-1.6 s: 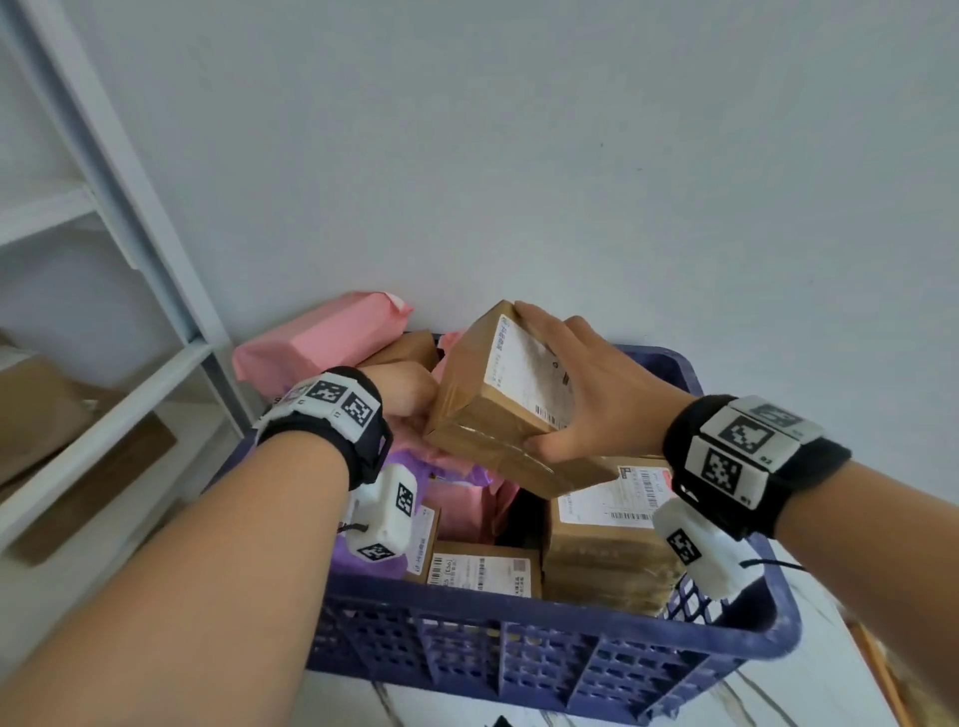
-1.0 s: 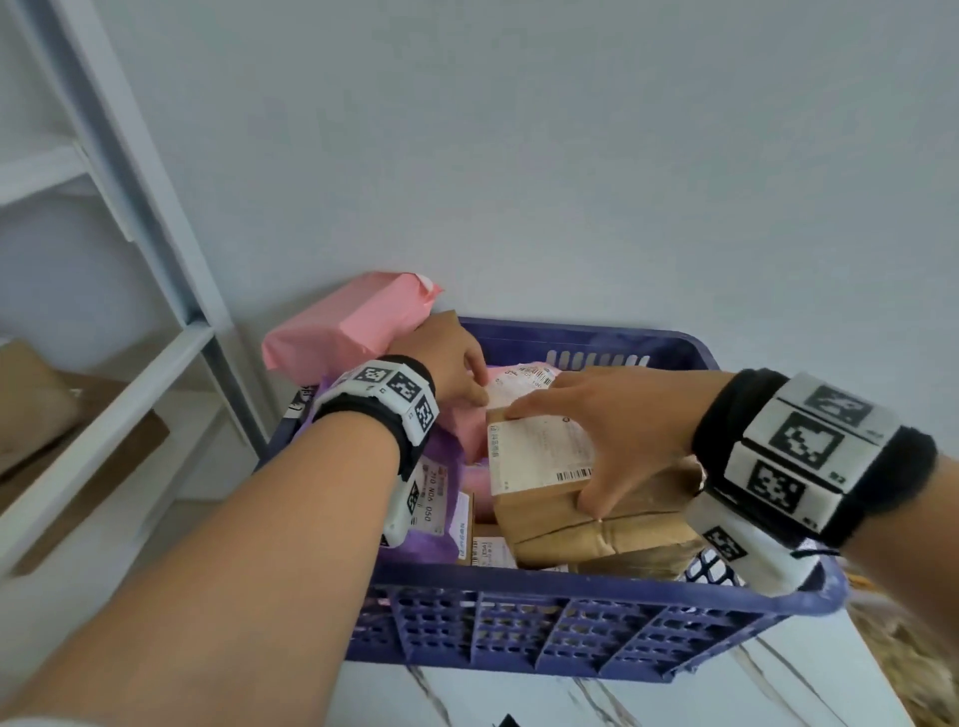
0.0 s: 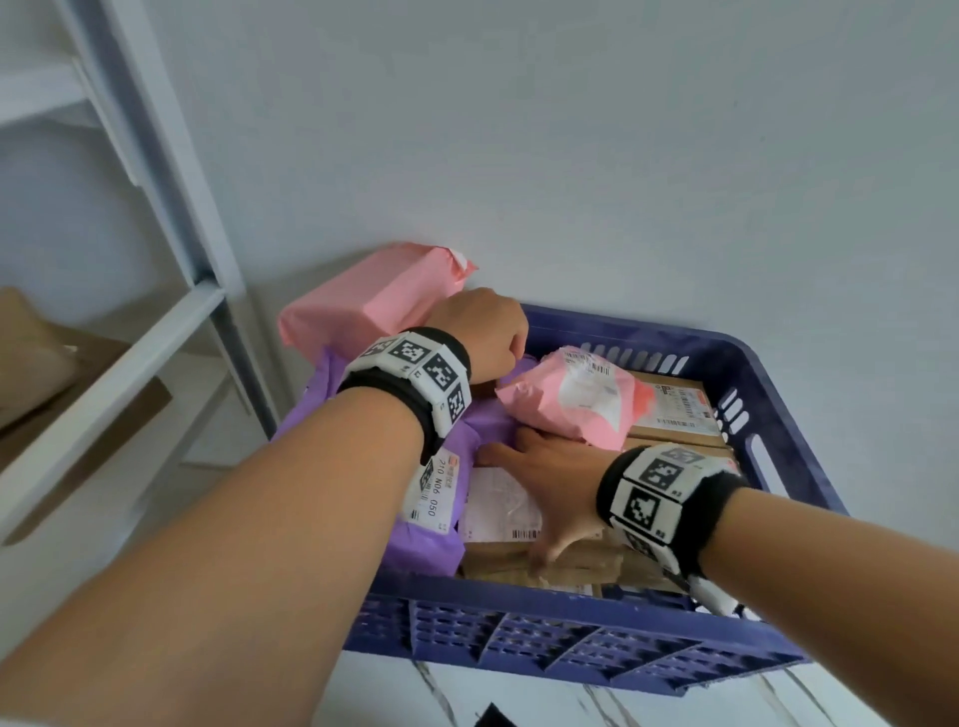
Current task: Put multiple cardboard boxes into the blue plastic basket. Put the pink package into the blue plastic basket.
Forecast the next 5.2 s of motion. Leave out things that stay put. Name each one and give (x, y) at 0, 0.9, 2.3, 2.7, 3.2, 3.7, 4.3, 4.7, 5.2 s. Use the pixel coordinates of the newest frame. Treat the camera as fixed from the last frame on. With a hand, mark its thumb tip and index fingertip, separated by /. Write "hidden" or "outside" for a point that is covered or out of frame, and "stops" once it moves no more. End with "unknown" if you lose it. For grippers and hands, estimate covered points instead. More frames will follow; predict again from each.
large cardboard box with white label: (524, 525) (544, 539) stops
large plain pink package: (375, 300) (375, 300) (391, 284) (402, 312) (464, 255) (724, 306) (686, 341) (690, 352) (688, 350)
plain taped cardboard box: (474, 314) (474, 314) (474, 314) (469, 356) (486, 339) (808, 403) (894, 421) stops
soft pink mailer bag: (577, 396) (594, 389) (581, 420) hidden hidden hidden hidden hidden hidden
left hand: (503, 346)/(519, 362) (508, 337)/(520, 356) (367, 191)/(359, 232) (398, 225)/(380, 284) (447, 163)/(442, 209) (773, 221)/(731, 277) (777, 255)/(713, 311) (718, 332)/(683, 318) (714, 283)/(697, 301)
right hand: (531, 579)/(477, 451) (573, 460)/(541, 382) (498, 303)/(506, 320) (480, 277)/(463, 344) (481, 276)/(490, 297) (743, 376)/(744, 368) (782, 322)/(748, 371) (800, 342)/(771, 341) (792, 290)/(780, 301)

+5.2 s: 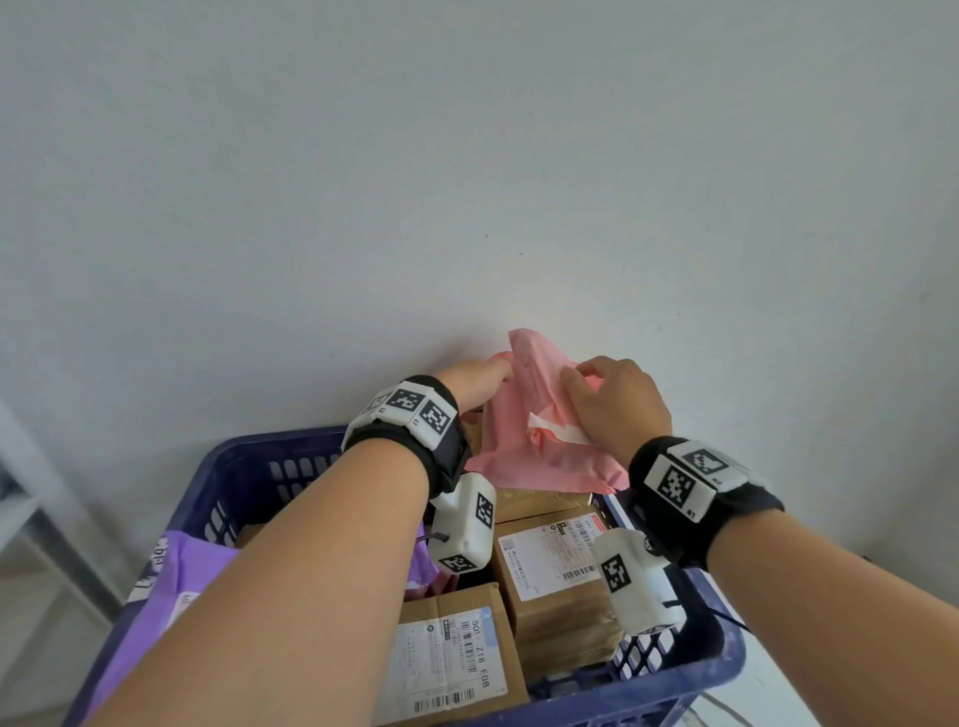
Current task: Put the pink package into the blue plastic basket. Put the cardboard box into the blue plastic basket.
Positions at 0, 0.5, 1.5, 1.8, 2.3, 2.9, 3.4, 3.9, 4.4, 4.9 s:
soft pink mailer bag: hidden hidden (464, 585) (538, 609) stops
large purple mailer with label: (168, 600) (168, 600) (168, 600) (168, 600) (275, 607) (366, 647) (356, 627) stops
small cardboard box with white label: hidden hidden hidden hidden (183, 593) (183, 593) (245, 568) (272, 569) (269, 580) (272, 539)
left hand: (513, 373)/(512, 387) (516, 393)/(507, 391) (303, 456)/(311, 471) (226, 500)/(227, 497) (231, 499)/(238, 497) (212, 501)/(223, 496) (219, 489)/(204, 451) (231, 508)/(225, 511) (232, 509)/(223, 511) (268, 518)/(288, 438)
right hand: (568, 366)/(571, 373) (545, 401)/(577, 380) (477, 639)/(477, 601) (283, 614)/(287, 534) (337, 569)/(330, 553) (336, 555)/(337, 527) (283, 591)/(289, 525) (303, 555)/(307, 512) (292, 595)/(298, 534) (313, 518)/(292, 478)

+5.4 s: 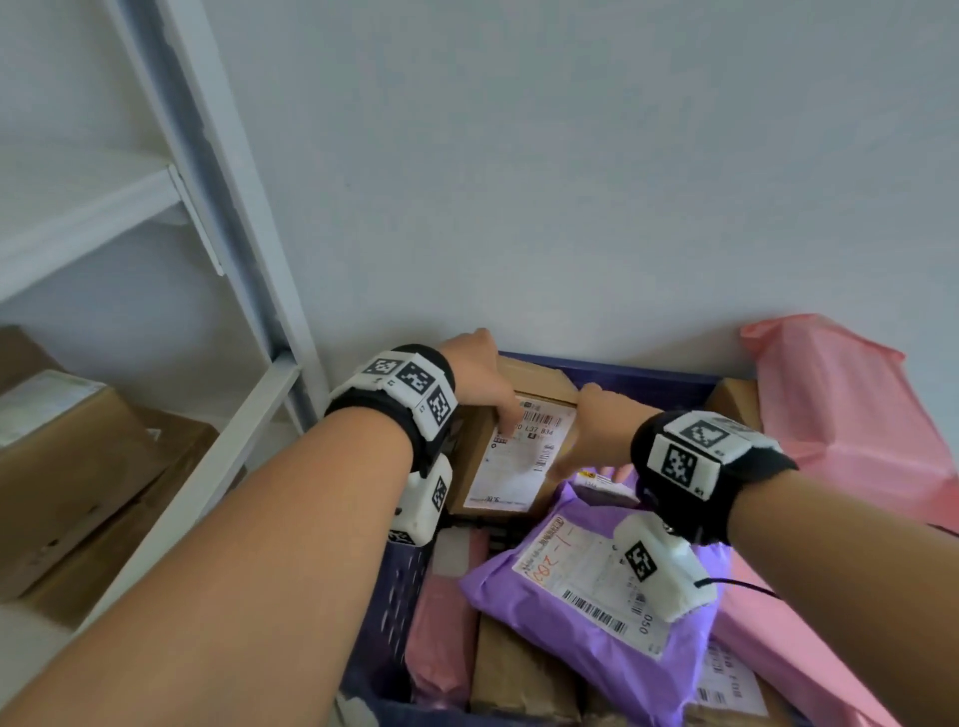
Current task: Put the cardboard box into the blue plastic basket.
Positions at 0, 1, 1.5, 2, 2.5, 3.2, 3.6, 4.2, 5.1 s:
small cardboard box with white label: (514, 447) (498, 391) (504, 394) (519, 405) (545, 440) (526, 484) (516, 491) (514, 529) (514, 529)
small cardboard box with blue-marked label: (521, 670) (521, 670) (521, 670) (521, 670) (521, 670) (521, 670) (521, 670) (497, 625) (502, 525)
small pink package with label: (445, 615) (445, 615) (444, 622) (474, 596) (674, 456) (634, 410) stops
left hand: (515, 437)/(494, 368) (495, 376)/(462, 319) (499, 373)/(470, 315) (533, 412)/(484, 382) (538, 391)/(491, 356) (484, 458)/(470, 456) (473, 494)/(466, 483) (469, 411)/(483, 417) (470, 413)/(485, 412)
right hand: (547, 480)/(572, 421) (467, 560)/(454, 533) (474, 546)/(481, 542) (533, 519)/(536, 519) (637, 346)/(651, 347) (567, 504)/(569, 498) (545, 523)/(541, 523) (513, 583)/(481, 511) (531, 538)/(531, 466)

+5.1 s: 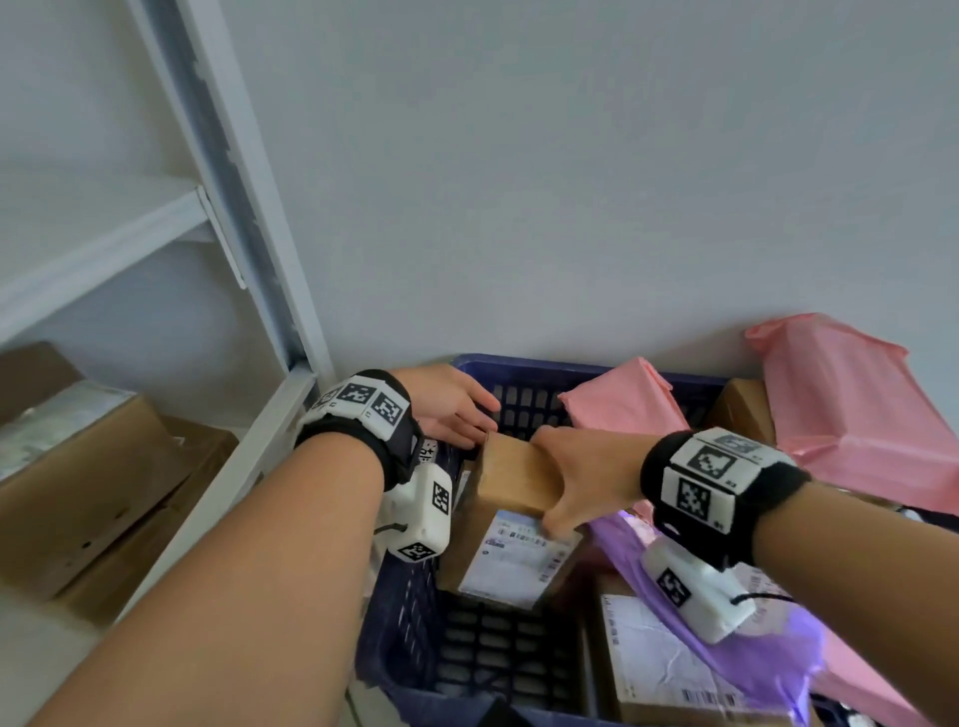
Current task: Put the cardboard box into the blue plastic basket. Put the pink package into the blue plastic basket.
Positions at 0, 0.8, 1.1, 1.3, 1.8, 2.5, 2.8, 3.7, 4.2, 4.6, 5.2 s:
large purple mailer with label: (727, 622) (727, 622) (727, 622) (727, 622) (727, 622) (727, 622) (727, 622) (727, 622) (727, 622) (727, 622) (668, 627)
small cardboard box with blue-marked label: (509, 522) (532, 322) (519, 333) (492, 350) (541, 393) (544, 462) (544, 463) (532, 469) stops
small pink package with label: (625, 402) (625, 402) (625, 402) (616, 459) (640, 470) (629, 463) (628, 468) (638, 448) (607, 359) (551, 355) (522, 383)
left hand: (478, 417)/(492, 417) (542, 350)/(502, 259) (520, 381)/(502, 255) (492, 388)/(480, 275) (515, 434)/(540, 322) (495, 502)/(526, 415) (501, 501)/(526, 413) (546, 410)/(553, 394) (542, 289)/(547, 343) (558, 298)/(536, 337) (476, 360)/(486, 361)
right hand: (539, 535)/(537, 467) (568, 281)/(575, 312) (612, 283)/(588, 330) (574, 387)/(577, 362) (614, 414)/(616, 377) (612, 429)/(613, 382) (603, 430)/(611, 384) (617, 427)/(652, 411) (602, 358)/(650, 335) (572, 391)/(570, 330) (618, 593)/(607, 532)

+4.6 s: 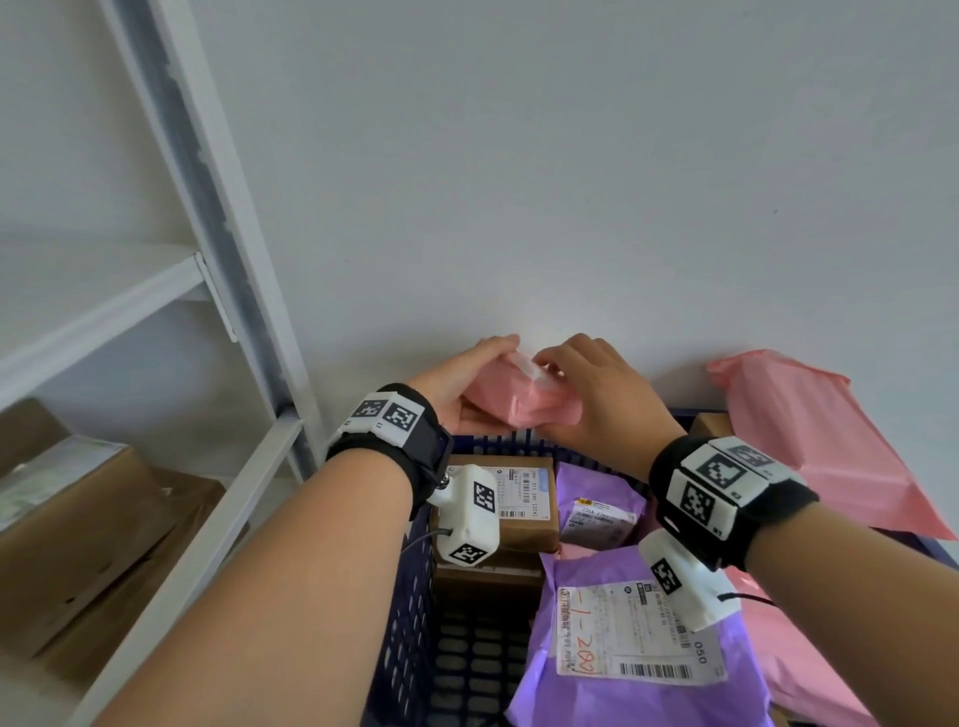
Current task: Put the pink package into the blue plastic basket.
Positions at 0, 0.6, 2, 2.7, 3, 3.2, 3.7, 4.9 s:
large purple mailer with label: (637, 637) (638, 644) (608, 519) stops
small pink package with label: (521, 393) (496, 419) (490, 479) (469, 628) (468, 644) (488, 671) (487, 654) (498, 644)
medium pink package with label: (566, 575) (566, 575) (566, 575) hidden hidden hidden hidden (602, 570)
left hand: (526, 341)/(510, 377) (453, 400)/(464, 401) (485, 429)/(488, 440) (426, 474)/(420, 466) (425, 475)/(419, 474) (427, 472)/(423, 471) (428, 468)/(418, 468) (528, 498)/(531, 477)
right hand: (543, 426)/(538, 369) (596, 620)/(586, 562) (493, 527)/(494, 410) (489, 685)/(466, 564) (481, 643)/(462, 566) (471, 616)/(457, 580) (467, 613)/(457, 585) (579, 589)/(597, 558)

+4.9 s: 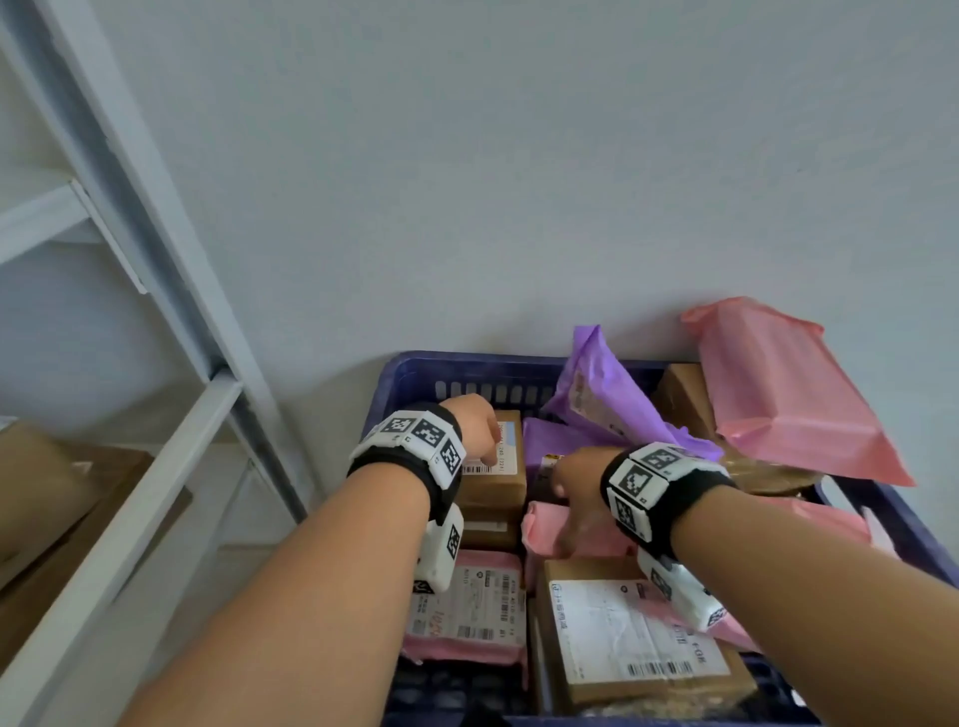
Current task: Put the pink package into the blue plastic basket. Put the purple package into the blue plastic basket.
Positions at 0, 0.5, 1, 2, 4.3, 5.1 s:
medium pink package with label: (569, 531) (568, 525) (581, 480) (480, 384) (456, 592) (473, 592)
left hand: (494, 457)/(497, 435) (488, 455)/(493, 438) (507, 478)/(508, 430) (467, 345)/(451, 349) (383, 420)/(389, 426) (507, 427)/(505, 404)
right hand: (545, 548)/(564, 515) (561, 532)/(560, 500) (551, 378)/(566, 393) (524, 393)/(533, 352) (487, 543)/(496, 546) (561, 498)/(549, 437)

